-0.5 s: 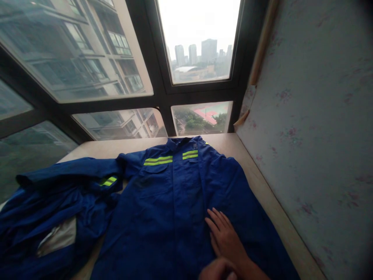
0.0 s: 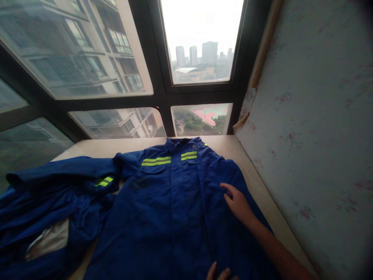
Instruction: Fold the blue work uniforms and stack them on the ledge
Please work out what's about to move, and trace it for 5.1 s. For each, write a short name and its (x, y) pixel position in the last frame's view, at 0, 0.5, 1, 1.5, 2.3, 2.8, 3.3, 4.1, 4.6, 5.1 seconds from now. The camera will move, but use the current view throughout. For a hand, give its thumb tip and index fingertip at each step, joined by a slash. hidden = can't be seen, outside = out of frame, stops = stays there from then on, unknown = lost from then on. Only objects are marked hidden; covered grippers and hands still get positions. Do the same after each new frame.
blue work jacket with reflective stripes: (182, 201) (179, 196) (184, 191) (188, 185) (181, 201) (186, 202) (186, 202) (190, 195) (182, 198) hidden
right hand: (223, 193)/(218, 185) (234, 162)/(231, 157) (233, 163)/(231, 159) (235, 160)/(233, 159) (233, 163)/(232, 160) (216, 166)/(214, 161) (209, 170)/(210, 163) stops

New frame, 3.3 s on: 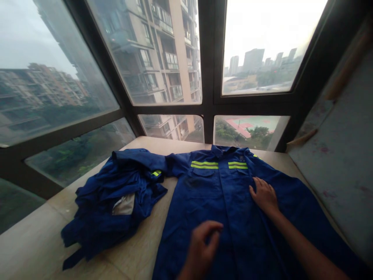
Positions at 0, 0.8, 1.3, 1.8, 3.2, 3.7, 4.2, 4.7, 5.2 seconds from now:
blue work jacket with reflective stripes: (230, 210) (228, 206) (236, 206) hidden (235, 222) (234, 219) (232, 213) (227, 208) (224, 206)
left hand: (206, 223)/(209, 219) (133, 149)/(128, 151) (193, 170)/(200, 162) unknown

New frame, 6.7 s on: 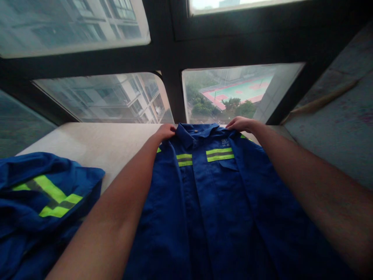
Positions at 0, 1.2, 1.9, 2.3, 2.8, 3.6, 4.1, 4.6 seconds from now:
blue work jacket with reflective stripes: (207, 210) (209, 206) (212, 208) (211, 209) (212, 211) (211, 229) stops
left hand: (175, 136)/(177, 135) (171, 200)/(169, 182) (169, 201)/(168, 183) (170, 201)/(169, 183) (170, 202)/(168, 184) (168, 185)/(168, 172) outside outside
right hand: (228, 130)/(227, 130) (194, 155)/(189, 149) (195, 153)/(192, 146) (190, 150)/(193, 147) (184, 153)/(187, 147) outside outside outside

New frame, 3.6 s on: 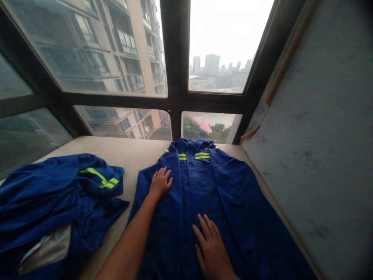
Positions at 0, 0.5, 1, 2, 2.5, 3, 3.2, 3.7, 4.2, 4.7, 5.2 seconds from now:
blue work jacket with reflective stripes: (197, 201) (197, 201) (197, 201) (201, 216) (202, 215) (203, 211) (203, 211) (203, 211) (199, 212) (201, 214) (204, 217)
left hand: (171, 178)/(170, 170) (158, 252)/(159, 234) outside/(121, 274) outside outside outside/(153, 265) outside/(208, 260) outside/(216, 257) outside outside (284, 279)/outside
right hand: (200, 245)/(191, 227) (196, 241)/(190, 224) (198, 243)/(191, 226) outside outside (273, 245)/(269, 231) (286, 250)/(285, 239) (289, 255)/(282, 241) (289, 269)/(282, 245) (288, 269)/(281, 250) (283, 268)/(265, 261)

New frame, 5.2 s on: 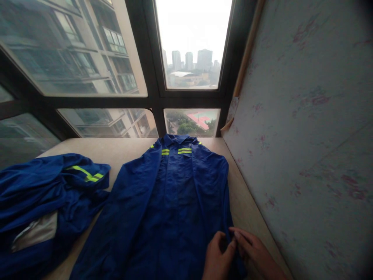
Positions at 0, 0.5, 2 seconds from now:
right hand: (236, 232)/(228, 231) (235, 216)/(231, 215) (213, 151)/(210, 153)

